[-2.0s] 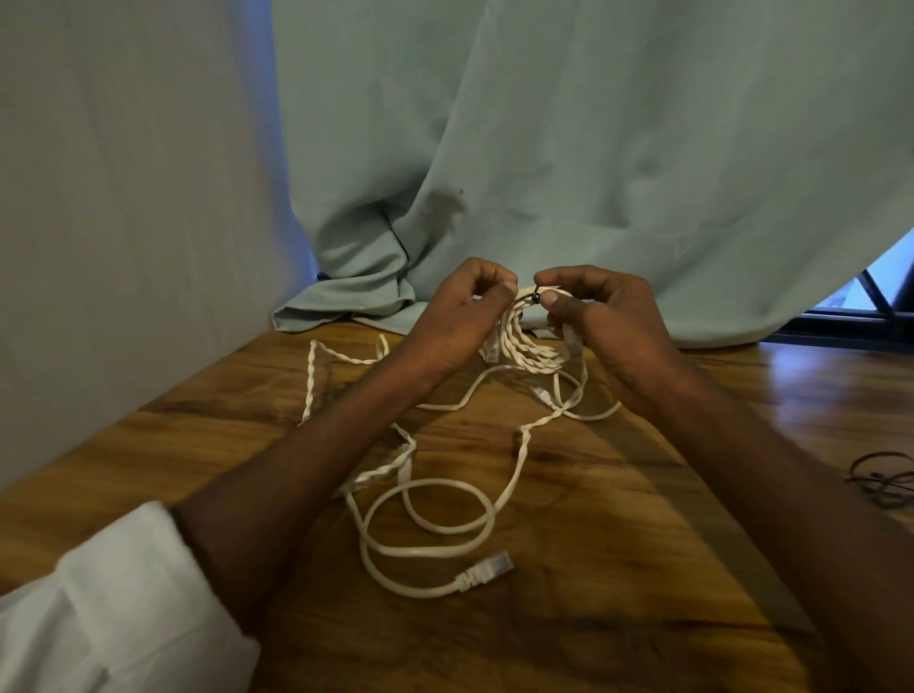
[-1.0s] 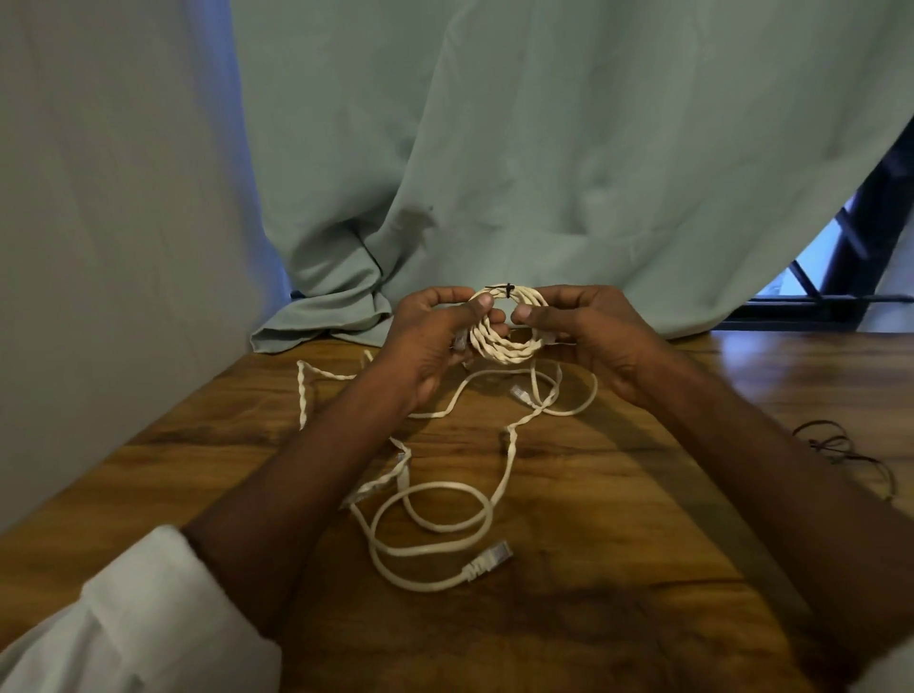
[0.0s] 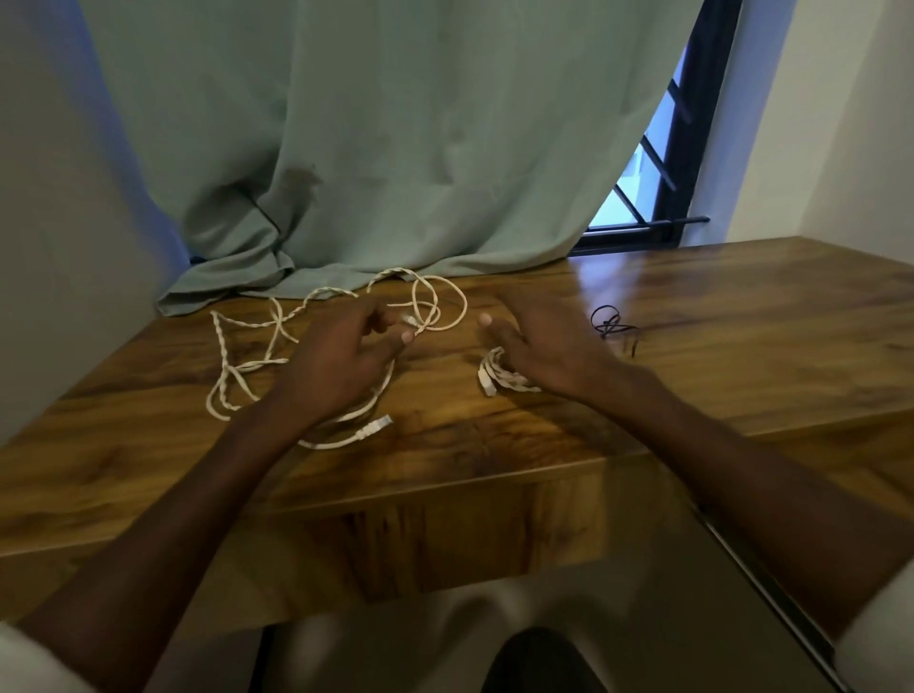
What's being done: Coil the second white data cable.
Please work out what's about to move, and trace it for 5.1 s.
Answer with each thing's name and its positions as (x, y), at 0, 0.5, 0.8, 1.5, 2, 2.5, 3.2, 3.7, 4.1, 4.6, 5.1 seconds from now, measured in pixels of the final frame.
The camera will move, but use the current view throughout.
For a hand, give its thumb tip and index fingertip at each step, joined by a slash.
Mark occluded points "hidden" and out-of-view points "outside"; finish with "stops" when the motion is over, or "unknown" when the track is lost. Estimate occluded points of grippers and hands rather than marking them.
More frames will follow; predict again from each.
coiled white data cable with black tie: (507, 373) (486, 363) (475, 358) stops
twisted white data cable: (271, 336) (271, 336) (315, 287) (312, 227) (316, 208) (326, 196) (332, 189) (316, 239) (322, 188) (337, 189) (312, 272)
left hand: (412, 333)/(398, 328) (327, 334)/(301, 317) (276, 339)/(220, 319) (311, 236)/(301, 214) (258, 219)/(289, 209) (309, 264)/(314, 265) (239, 235)/(258, 249) (306, 248)/(306, 272) (289, 224)/(297, 248) (222, 130)/(249, 145) (238, 185)/(282, 212)
right hand: (478, 314)/(494, 304) (446, 347)/(462, 318) (385, 298)/(396, 293) (331, 226)/(311, 210) (370, 224)/(366, 216) (371, 196)/(364, 199) (411, 218)/(410, 180) (338, 245)/(322, 212) (386, 179)/(370, 165) (382, 224)/(385, 226) (325, 292)/(314, 282)

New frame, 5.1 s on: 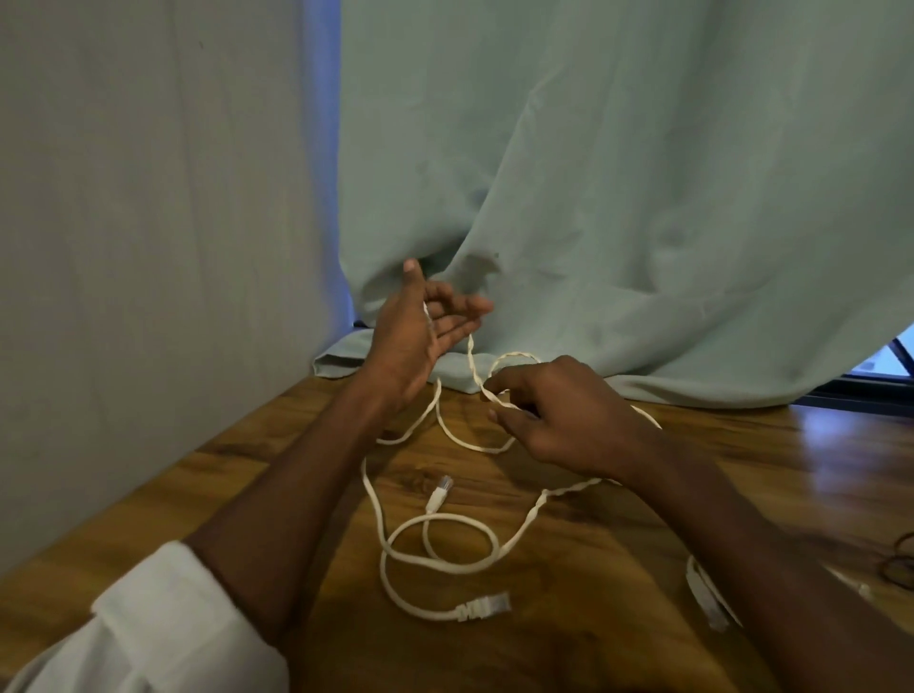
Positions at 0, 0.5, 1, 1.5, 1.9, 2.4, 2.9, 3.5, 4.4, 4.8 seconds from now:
twisted white data cable: (480, 379) (524, 336) (534, 360) (523, 363) (533, 362) (534, 362) (535, 358) (558, 381) (485, 376) (511, 442)
left hand: (424, 267)/(460, 301) (498, 313)/(497, 371) (529, 339)/(509, 374) (518, 347)/(517, 392) (519, 324)/(488, 358) (514, 330)/(523, 356) (504, 330)/(516, 349) (550, 366)/(553, 401) (455, 289)/(478, 308) (503, 334)/(507, 371)
right hand: (486, 403)/(475, 386) (517, 332)/(524, 316) (565, 316)/(550, 317) (580, 318)/(555, 309) (583, 317)/(554, 321) (550, 338)/(538, 356) (551, 334)/(550, 350) (620, 298)/(600, 319) (475, 429)/(479, 427) (509, 376)/(500, 391)

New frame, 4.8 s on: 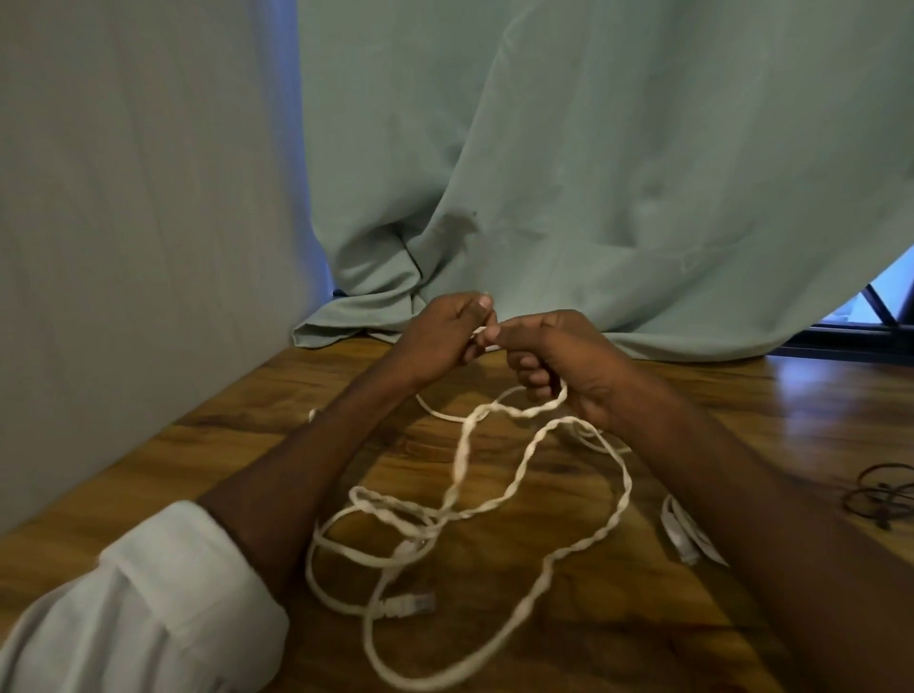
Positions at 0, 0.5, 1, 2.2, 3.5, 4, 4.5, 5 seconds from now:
twisted white data cable: (493, 400) (501, 326) (500, 327) (496, 310) (461, 315) (490, 318) (498, 309) (501, 305)
left hand: (482, 292)/(488, 330) (461, 300)/(455, 327) (481, 280)/(463, 309) (478, 257)/(479, 310) (457, 248)/(479, 279) (497, 266)/(491, 338) (487, 272)/(481, 299) (486, 266)/(483, 286)
right hand: (489, 334)/(480, 350) (530, 310)/(521, 296) (534, 335)/(516, 316) (528, 297)/(517, 308) (446, 367)/(460, 387) (534, 291)/(514, 279) (500, 302)/(495, 314) (509, 306)/(510, 311)

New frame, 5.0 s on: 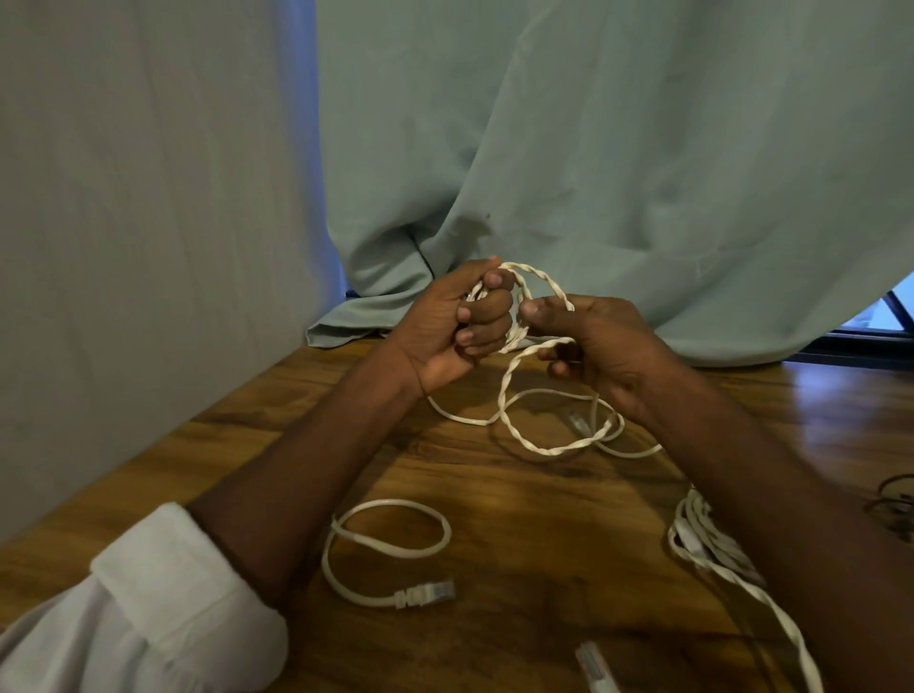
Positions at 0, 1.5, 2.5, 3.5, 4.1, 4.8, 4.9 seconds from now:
twisted white data cable: (514, 307) (458, 295) (513, 350) (515, 315) (465, 268) (466, 324) (482, 313)
left hand: (500, 269)/(497, 288) (441, 247)/(452, 262) (523, 273)/(508, 333) (499, 283)/(523, 316) (445, 233)/(448, 249) (466, 259)/(480, 304) (481, 267)/(492, 320)
right hand: (522, 309)/(523, 314) (461, 356)/(462, 337) (523, 301)/(528, 299) (538, 297)/(523, 278) (500, 329)/(485, 346) (473, 350)/(465, 346) (498, 321)/(489, 315)

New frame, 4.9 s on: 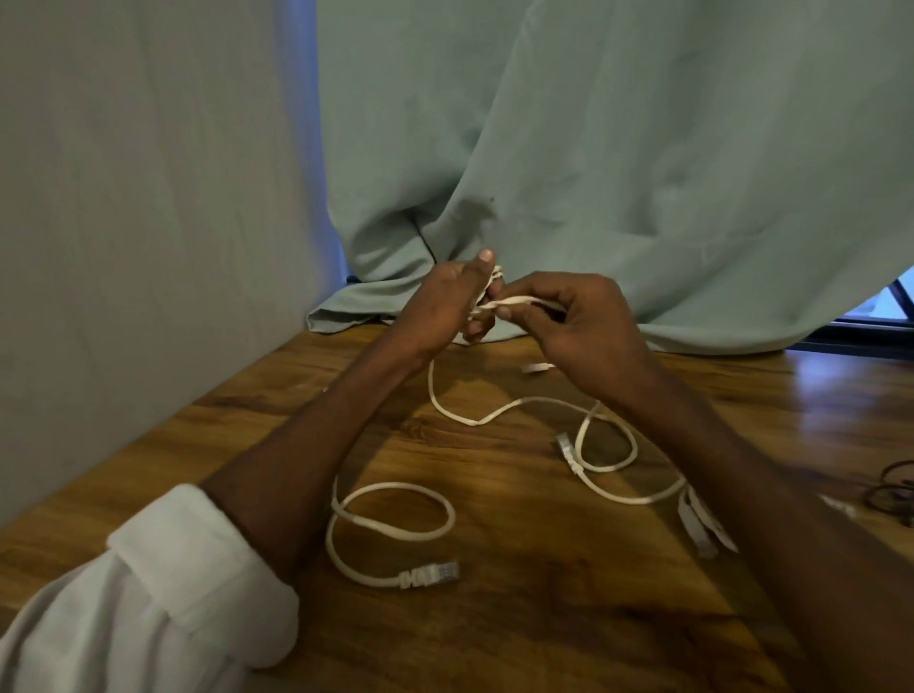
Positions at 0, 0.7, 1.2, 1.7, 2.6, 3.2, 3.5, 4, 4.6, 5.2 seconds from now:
twisted white data cable: (487, 297) (532, 319) (488, 251) (392, 244) (533, 299) (483, 269) (483, 264) (512, 305) (526, 326) (543, 302)
left hand: (487, 250)/(497, 304) (547, 265)/(508, 311) (458, 202)/(459, 242) (354, 214)/(365, 224) (532, 239)/(506, 289) (449, 213)/(477, 252) (461, 214)/(501, 253) (512, 258)/(540, 298) (529, 286)/(556, 309) (537, 252)/(559, 266)
right hand: (503, 306)/(494, 299) (593, 249)/(573, 242) (576, 273)/(576, 273) (487, 332)/(468, 320) (571, 256)/(556, 248) (506, 298)/(508, 306) (494, 326)/(485, 312) (491, 319)/(509, 273) (516, 286)/(515, 284) (549, 252)/(543, 253)

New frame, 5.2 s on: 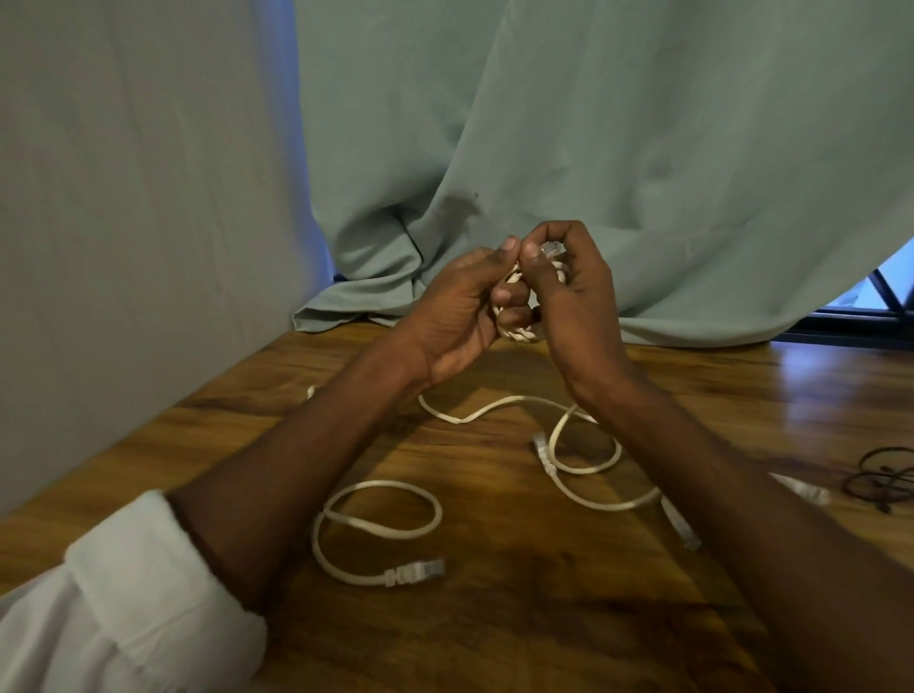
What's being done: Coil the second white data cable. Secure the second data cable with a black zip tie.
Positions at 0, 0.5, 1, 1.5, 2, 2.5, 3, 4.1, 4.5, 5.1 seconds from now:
twisted white data cable: (526, 297) (500, 300) (499, 299) (503, 306) (539, 275) (777, 391) (770, 389) (761, 383) (759, 364) (441, 293)
black zip tie: (883, 476) (883, 476) (883, 476) (883, 476) (883, 476) (883, 476) (883, 476) (860, 425) (912, 420) (517, 315)
left hand: (518, 247)/(541, 261) (495, 254)/(488, 266) (493, 258)/(502, 270) (494, 259)/(506, 271) (516, 252)/(511, 247) (751, 343)/(754, 348) (750, 341)/(744, 346) (738, 338)/(734, 342) (722, 312)/(722, 318) (416, 254)/(416, 259)
right hand: (530, 247)/(524, 248) (486, 339)/(493, 248) (477, 348)/(491, 253) (486, 332)/(496, 258) (537, 299)/(555, 202) outside/(889, 378) outside (893, 405)/(893, 419) outside/(912, 354) (521, 292)/(517, 280)

